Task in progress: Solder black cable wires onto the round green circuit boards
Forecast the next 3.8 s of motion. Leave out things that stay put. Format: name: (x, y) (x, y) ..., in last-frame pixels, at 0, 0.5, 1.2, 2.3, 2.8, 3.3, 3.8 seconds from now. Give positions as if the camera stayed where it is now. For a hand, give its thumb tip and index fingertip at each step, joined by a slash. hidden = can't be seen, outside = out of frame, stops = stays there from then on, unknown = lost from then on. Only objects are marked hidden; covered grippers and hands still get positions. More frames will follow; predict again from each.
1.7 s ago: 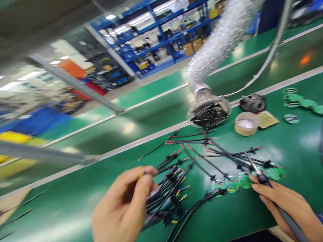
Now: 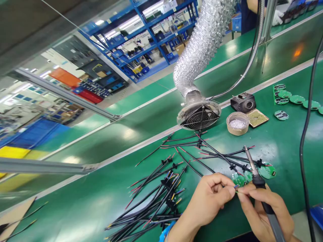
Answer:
soldering iron: (262, 192) (260, 191) (274, 199) (279, 209) (276, 213) (273, 213) hidden
black cable with coloured wire ends: (209, 198) (207, 201) (201, 189) (200, 187) stops
left hand: (242, 187)/(234, 192) (240, 186)/(230, 192) (232, 183)/(236, 187) stops
right hand: (243, 196)/(249, 197) (240, 194)/(247, 186) (273, 198)/(260, 189) (275, 205)/(263, 199) (272, 207)/(261, 201) (268, 205)/(256, 201) unknown

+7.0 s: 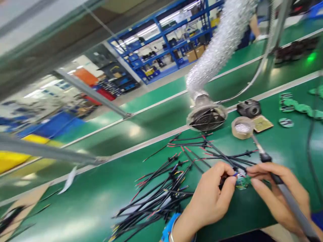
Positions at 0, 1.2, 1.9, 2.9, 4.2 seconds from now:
soldering iron: (276, 178) (309, 190) (300, 192) (298, 206) (301, 209)
black cable with coloured wire ends: (199, 192) (216, 186) stops
left hand: (232, 178)/(233, 184) (248, 180)/(252, 184) (248, 178)/(250, 181) (248, 177)/(251, 182) (251, 179)/(253, 182)
right hand: (256, 180)/(260, 169) (304, 189)/(289, 177) (293, 190)/(281, 182) (290, 200)/(279, 194) (294, 202)/(283, 195)

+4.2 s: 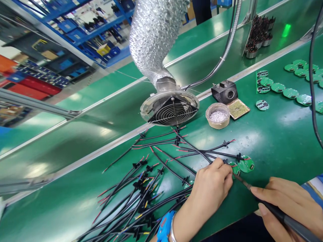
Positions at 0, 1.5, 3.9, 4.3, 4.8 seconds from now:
soldering iron: (275, 211) (287, 198) (267, 180) (284, 182) (295, 193)
black cable with coloured wire ends: hidden hidden (174, 206) (201, 196) (199, 181)
left hand: (228, 174)/(230, 176) (226, 178)/(226, 184) (219, 181)/(220, 185) (252, 176)/(244, 178) (238, 166)/(242, 171)
right hand: (268, 201)/(257, 197) (291, 199)/(279, 193) (250, 180)/(245, 172) (257, 178)/(263, 176) (267, 182)/(274, 180)

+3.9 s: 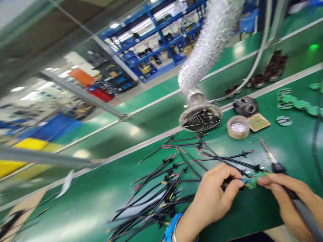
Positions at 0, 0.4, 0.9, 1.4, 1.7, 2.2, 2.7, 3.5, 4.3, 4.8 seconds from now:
soldering iron: (289, 190) (307, 193) (322, 208) outside outside outside outside hidden outside outside
black cable with coloured wire ends: (202, 194) (224, 191) (219, 182) (220, 180) (221, 180) (222, 181) stops
left hand: (240, 181)/(241, 185) (273, 182)/(264, 184) (258, 175)/(262, 181) (257, 175)/(261, 181) (256, 175)/(259, 180) (256, 174)/(259, 181) (259, 178)/(262, 178) (260, 176)/(260, 181) (260, 183)/(261, 184) (261, 180)/(261, 183)
right hand: (270, 187)/(266, 179) (278, 186)/(284, 184) (290, 195)/(297, 191) (312, 197)/(300, 186) (312, 194)/(300, 185) (311, 207)/(299, 197) (322, 204)/(313, 194) unknown

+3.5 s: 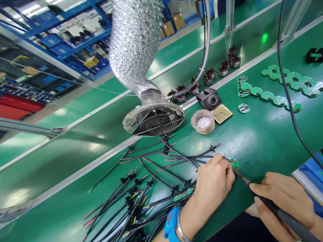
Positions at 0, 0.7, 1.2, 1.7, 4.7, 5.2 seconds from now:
soldering iron: hidden (287, 202) (283, 197) (282, 209) (225, 198) (220, 191)
black cable with red wire ends: hidden hidden hidden hidden (104, 202) (99, 208)
left hand: (228, 169)/(228, 173) (227, 176)/(229, 176) (228, 173)/(229, 174) (229, 172)/(230, 175) (92, 226)/(99, 213) (107, 212)/(117, 202)

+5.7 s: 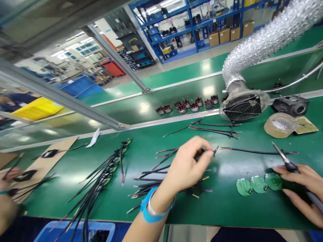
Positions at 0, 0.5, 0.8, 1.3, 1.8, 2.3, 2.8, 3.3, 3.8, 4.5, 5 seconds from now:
soldering iron: (299, 177) (281, 191) (280, 192) (293, 189) (290, 188) (288, 188) (287, 194) (290, 193) (287, 200) (293, 194) (290, 194)
black cable with red wire ends: (194, 158) (219, 182) (218, 181) stops
strip of round green circuit boards: (274, 181) (275, 179) (272, 175) (270, 174) stops
left hand: (214, 152)/(215, 154) (248, 179)/(245, 179) (241, 174)/(242, 177) (238, 171)/(241, 172) (238, 171)/(240, 171) (238, 170)/(240, 172) (238, 171)/(240, 172) (238, 171)/(240, 173) (238, 171)/(240, 172) (240, 171)/(242, 171) (240, 171)/(242, 176)
right hand: (279, 188)/(278, 178) (260, 184)/(260, 175) (264, 182)/(258, 171) (280, 184)/(272, 174) (275, 182)/(270, 178) (276, 184)/(268, 177) (276, 188)/(269, 182) (278, 190)/(272, 181) (276, 194)/(267, 185) (281, 191)/(274, 181) (279, 191)/(273, 182)

